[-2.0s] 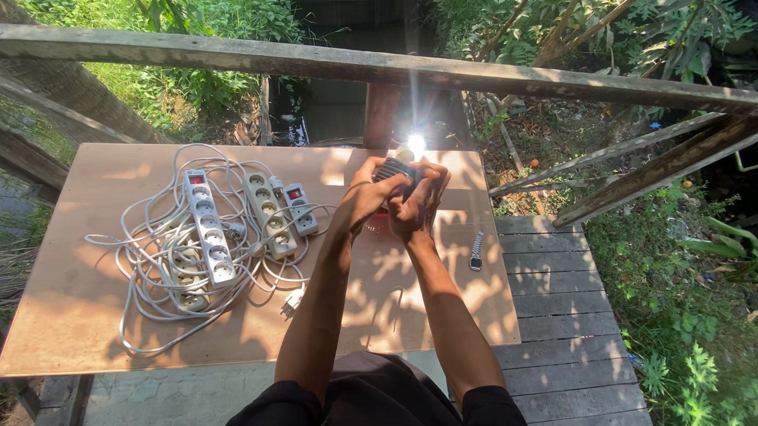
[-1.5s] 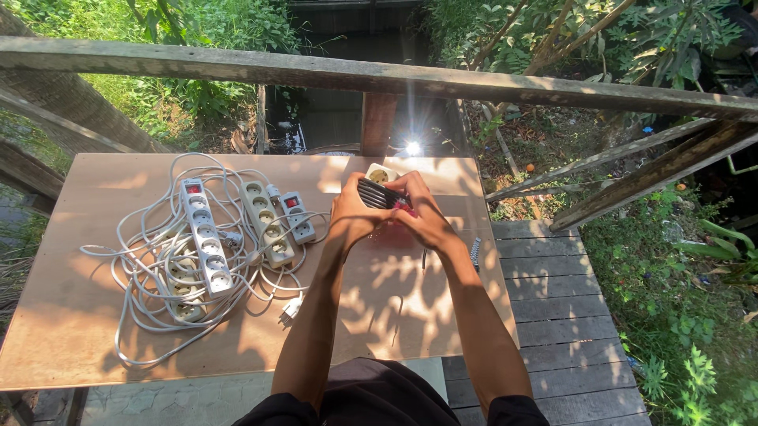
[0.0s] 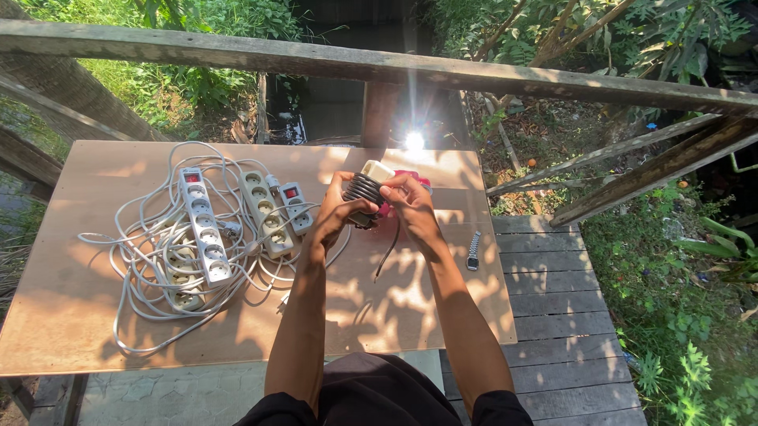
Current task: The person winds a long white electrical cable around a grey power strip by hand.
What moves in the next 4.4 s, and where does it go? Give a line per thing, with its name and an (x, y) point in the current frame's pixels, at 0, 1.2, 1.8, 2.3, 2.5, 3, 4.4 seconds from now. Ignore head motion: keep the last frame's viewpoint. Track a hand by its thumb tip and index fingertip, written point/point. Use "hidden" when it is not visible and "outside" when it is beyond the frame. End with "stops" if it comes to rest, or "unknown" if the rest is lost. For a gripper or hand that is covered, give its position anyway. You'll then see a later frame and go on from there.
cream power strip wrapped in black cable: (366, 193) (374, 202) (370, 201) (385, 228) (379, 216) (345, 183) (370, 216)
left hand: (371, 206)/(360, 181) (385, 193)/(385, 191) (380, 229)/(383, 185) (372, 251)/(390, 197) (372, 238)/(374, 174) (367, 200)/(342, 168) (375, 249)/(383, 182)
right hand: (385, 190)/(384, 189) (392, 194)/(392, 194) (403, 206)/(404, 206) (406, 198)/(401, 198) (389, 199)/(387, 194) (379, 207)/(371, 201) (398, 202)/(388, 189)

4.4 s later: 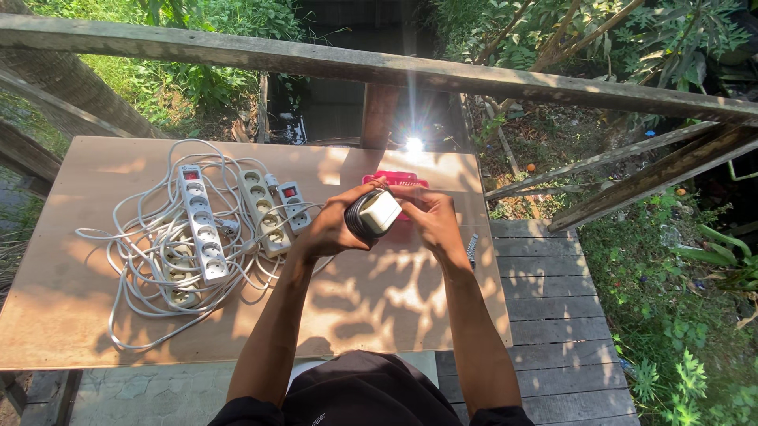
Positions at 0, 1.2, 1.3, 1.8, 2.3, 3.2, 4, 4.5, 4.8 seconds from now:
cream power strip wrapped in black cable: (371, 214) (377, 213) (375, 213) (389, 206) (384, 198) (377, 197) (381, 194) (386, 194) (389, 193)
left hand: (375, 246)/(384, 180) (369, 241)/(392, 177) (368, 242)/(393, 176) (392, 225)/(400, 177) (387, 219)/(396, 171) (356, 185)/(391, 167) (387, 213)/(385, 161) (390, 210)/(389, 164) (390, 205)/(390, 167)
right hand: (399, 201)/(389, 188) (399, 202)/(391, 193) (399, 204)/(391, 195) (405, 190)/(390, 175) (402, 183)/(392, 168) (394, 190)/(397, 184) (394, 185)/(392, 173) (396, 182)/(407, 159) (393, 181)/(396, 167)

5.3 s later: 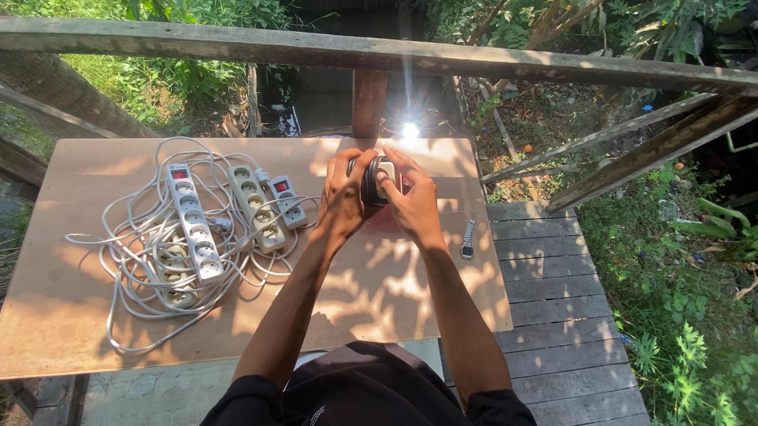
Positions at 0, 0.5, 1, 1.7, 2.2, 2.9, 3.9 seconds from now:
cream power strip wrapped in black cable: (375, 182) (377, 178) (397, 191) (398, 186) (398, 186) (398, 186) (397, 194)
pink plastic basket: (403, 183) (403, 183) (403, 183) (403, 183) (385, 134) (369, 124) (367, 133)
left hand: (383, 195)/(374, 150) (387, 202)/(370, 155) (394, 213)/(384, 181) (381, 208)/(367, 193) (349, 168)/(348, 174) (339, 149)/(338, 157) (390, 208)/(374, 207)
right hand: (381, 176)/(386, 148) (380, 189)/(389, 158) (408, 196)/(411, 193) (412, 209)/(423, 198) (412, 175)/(410, 164) (399, 155)/(398, 145) (413, 204)/(412, 197)

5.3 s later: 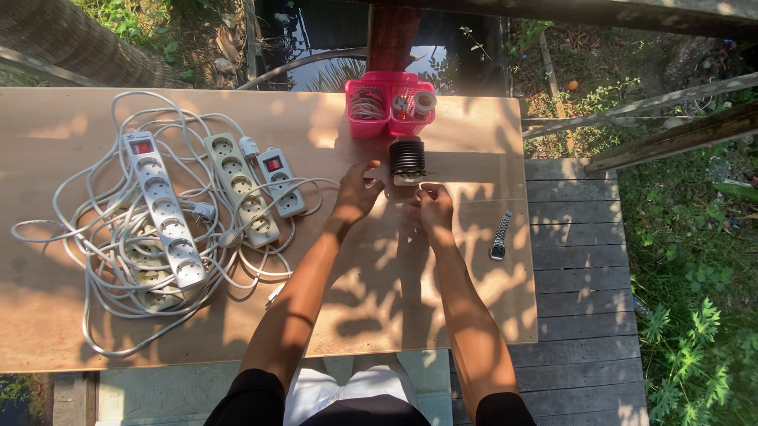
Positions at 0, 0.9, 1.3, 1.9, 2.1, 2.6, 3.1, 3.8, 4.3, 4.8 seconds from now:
short grey two-socket power strip with white cable: (281, 182) (281, 182) (281, 182) (281, 182) (279, 184) (296, 164) (322, 156) (435, 148) (352, 193) (355, 208)
left hand: (382, 183)/(375, 162) (201, 227)/(188, 214) (255, 220)/(240, 195) (251, 230)/(262, 222) (255, 246)/(263, 242) (257, 243)/(266, 235) (266, 232)/(264, 220) (240, 209)/(223, 208) (242, 229)/(246, 216) (289, 212)/(289, 202)
right hand: (422, 190)/(420, 186) (275, 196)/(274, 191) (286, 197)/(294, 175) (315, 201)/(313, 201) (288, 202)/(313, 186) (296, 183)/(316, 180) (338, 185)/(340, 168) (459, 192)/(433, 176) (359, 221)/(373, 203) (359, 241)/(367, 212)

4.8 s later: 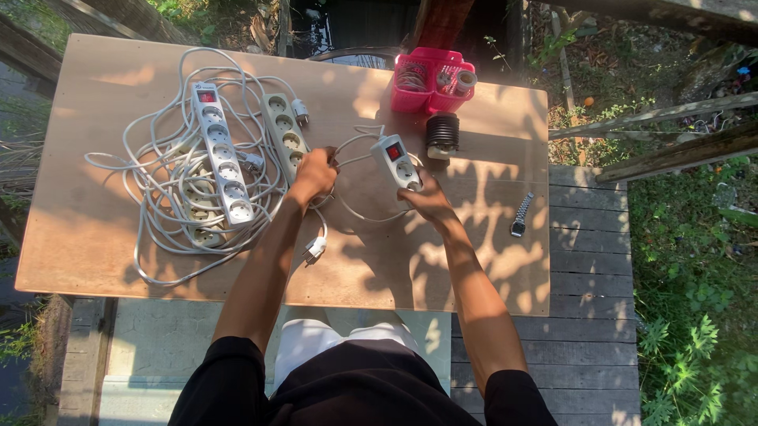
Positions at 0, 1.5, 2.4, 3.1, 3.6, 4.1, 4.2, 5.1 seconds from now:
short grey two-socket power strip with white cable: (399, 166) (384, 133) (234, 117) (228, 170) (240, 168) (235, 172) (247, 171) (250, 180)
left hand: (335, 167)/(335, 159) (409, 148)/(374, 122) (189, 83)/(191, 60) (183, 131)/(211, 105) (196, 105)/(205, 87) (208, 110)/(205, 100) (216, 109)/(212, 102) (174, 108)/(202, 135)
right hand: (400, 195)/(407, 173) (365, 173)/(406, 140) (309, 131)/(310, 123) (267, 121)/(269, 129) (258, 132)/(268, 151) (232, 145)/(249, 132) (223, 186)/(247, 140) (273, 170)/(277, 169)

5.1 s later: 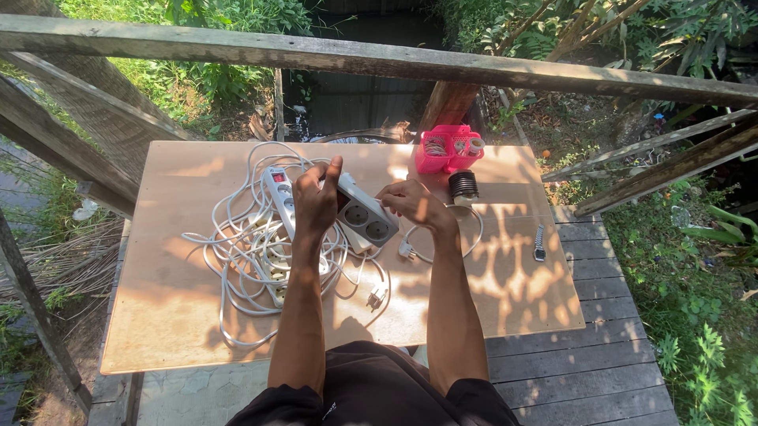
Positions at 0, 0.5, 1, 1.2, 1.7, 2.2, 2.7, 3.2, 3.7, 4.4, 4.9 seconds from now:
short grey two-socket power strip with white cable: (359, 212) (368, 200) (387, 171) (389, 176) (373, 156) (373, 146) (370, 148) (377, 187) (379, 204) (375, 209) (373, 189)
left hand: (339, 161)/(338, 180) (359, 154)/(344, 171) (348, 128)/(350, 158) (360, 137)/(352, 166) (326, 133)/(334, 158) (325, 132)/(342, 146) (328, 130)/(343, 142) (343, 143)/(351, 166) (350, 160)/(354, 181) (363, 162)/(356, 177) (358, 152)/(348, 158)
right hand: (381, 201)/(376, 202) (371, 161)/(372, 164) (365, 159)/(360, 145) (372, 162)/(366, 151) (350, 170)/(346, 154) (358, 181)/(351, 171) (367, 193)/(361, 191) (393, 185)/(394, 172) (372, 185)/(375, 182) (375, 178)/(373, 179) (376, 162)/(373, 169)

